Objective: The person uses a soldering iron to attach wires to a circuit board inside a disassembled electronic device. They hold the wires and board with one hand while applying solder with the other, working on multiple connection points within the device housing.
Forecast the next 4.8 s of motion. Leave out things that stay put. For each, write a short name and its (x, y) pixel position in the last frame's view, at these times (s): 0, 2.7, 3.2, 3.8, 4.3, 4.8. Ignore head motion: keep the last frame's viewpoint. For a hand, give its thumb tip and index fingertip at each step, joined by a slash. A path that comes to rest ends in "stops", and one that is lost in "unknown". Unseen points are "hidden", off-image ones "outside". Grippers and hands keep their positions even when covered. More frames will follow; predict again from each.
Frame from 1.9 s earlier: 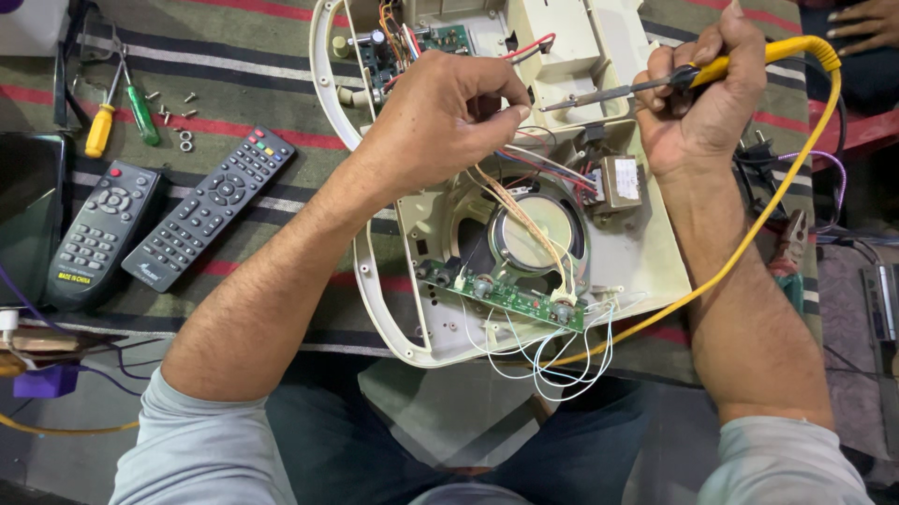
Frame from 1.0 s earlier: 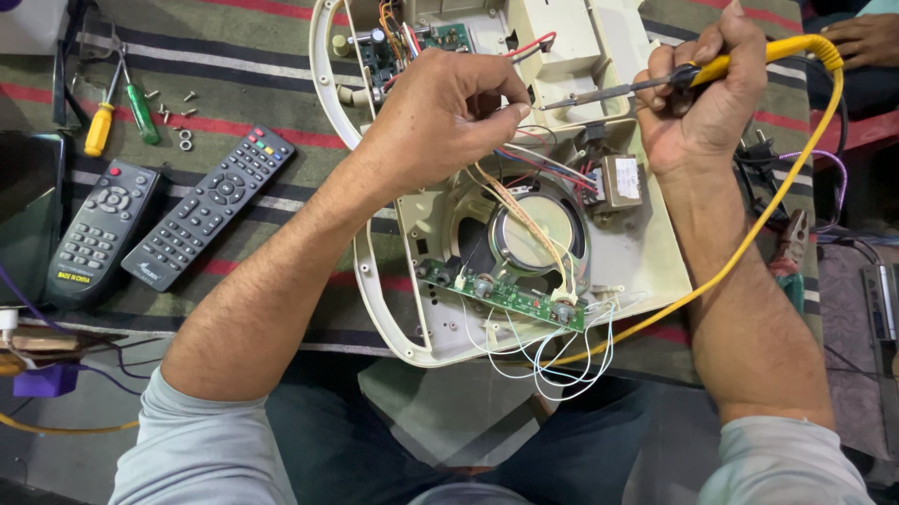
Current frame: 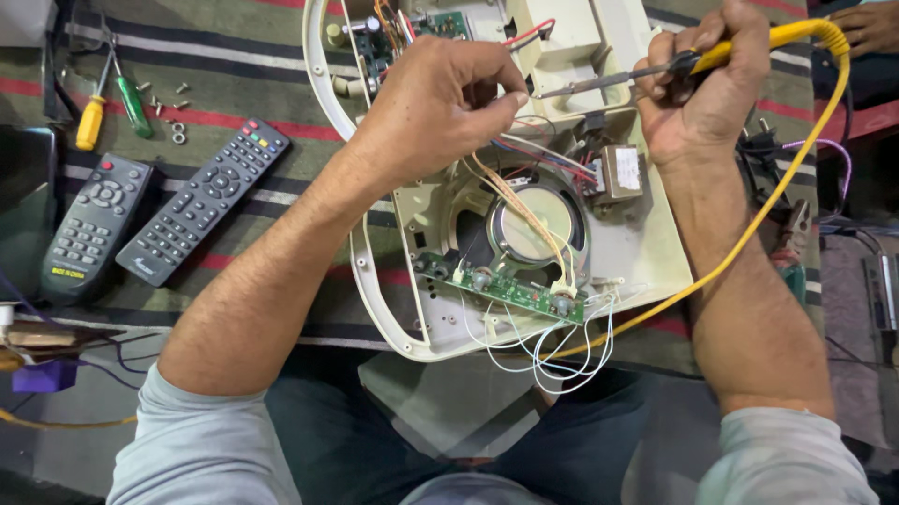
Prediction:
yellow soldering iron: (704, 59) hidden hidden (691, 57) (689, 49) (687, 51)

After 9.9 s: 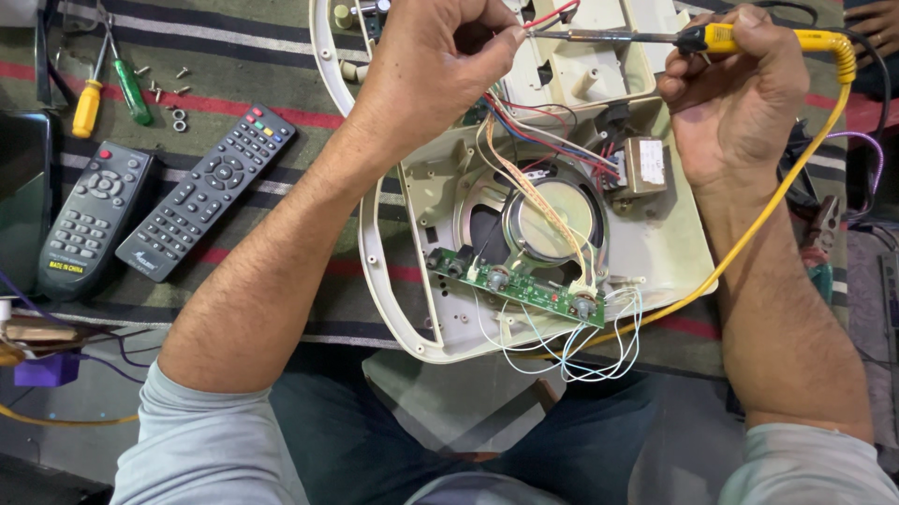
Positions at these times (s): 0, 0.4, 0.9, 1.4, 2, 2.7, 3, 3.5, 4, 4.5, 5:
left hand: (522, 32)/(514, 41) (517, 27)/(496, 48) (516, 30)/(495, 51) (513, 26)/(494, 48) (516, 28)/(497, 49) (511, 31)/(494, 49) (518, 30)/(501, 46) (519, 29)/(498, 48) (516, 30)/(496, 49) (511, 23)/(491, 49) outside/(441, 19)

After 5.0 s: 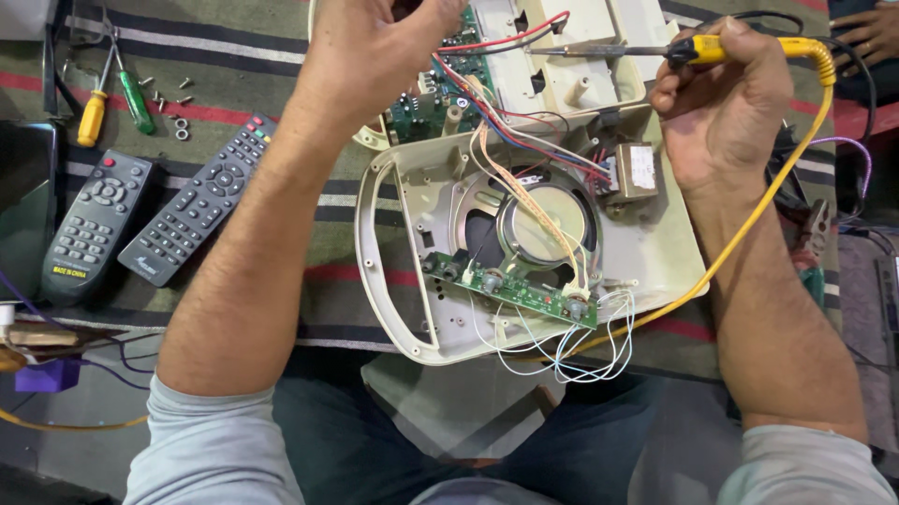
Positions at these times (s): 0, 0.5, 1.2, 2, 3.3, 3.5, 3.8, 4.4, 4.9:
left hand: (455, 0)/(437, 29) (465, 6)/(445, 28) (467, 18)/(448, 33) (519, 58)/(461, 74) (517, 55)/(463, 73) (486, 34)/(462, 46) (488, 38)/(481, 41) (521, 49)/(476, 79) (517, 56)/(477, 78)
right hand: (739, 40)/(709, 58) (738, 36)/(709, 64) (740, 35)/(714, 56) (747, 27)/(717, 49) (744, 27)/(711, 49) (746, 21)/(717, 40) (746, 21)/(717, 43) (740, 30)/(714, 50) (739, 33)/(712, 55)

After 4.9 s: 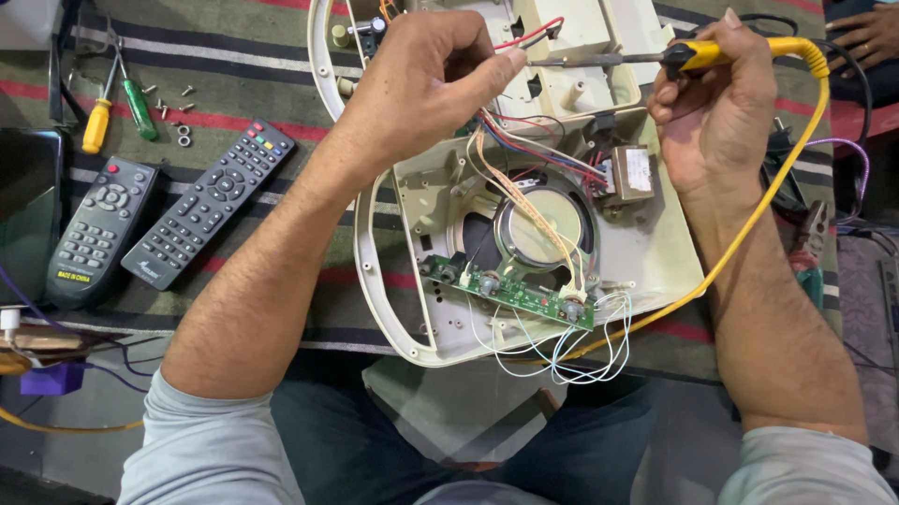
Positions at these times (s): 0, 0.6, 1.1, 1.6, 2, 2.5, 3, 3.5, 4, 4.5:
yellow soldering iron: (697, 55) (703, 53) (701, 54) (700, 53) (706, 51) (698, 47) (697, 37) outside outside (644, 76)
narrow green circuit board with white wires: (513, 292) (513, 292) (513, 292) (513, 292) (513, 292) (513, 292) (510, 276) (546, 211) (591, 129) (573, 136)
small red and white box: hidden hidden hidden hidden hidden hidden hidden (396, 224) (470, 148) (456, 169)
left hand: (514, 60)/(475, 83) (526, 79)/(499, 86) (530, 72)/(492, 79) (490, 45)/(484, 49) (473, 47)/(452, 64) (466, 278)/(461, 215) (432, 274)/(429, 247) (478, 184)/(462, 192) (531, 90)/(528, 107) (519, 108)/(527, 121)
right hand: (734, 35)/(707, 57) (743, 28)/(712, 51) (740, 27)/(709, 53) (741, 26)/(709, 50) (744, 28)/(711, 52) (735, 24)/(696, 56) (736, 13)/(699, 48) outside/(751, 19) outside (576, 180)/(615, 100)

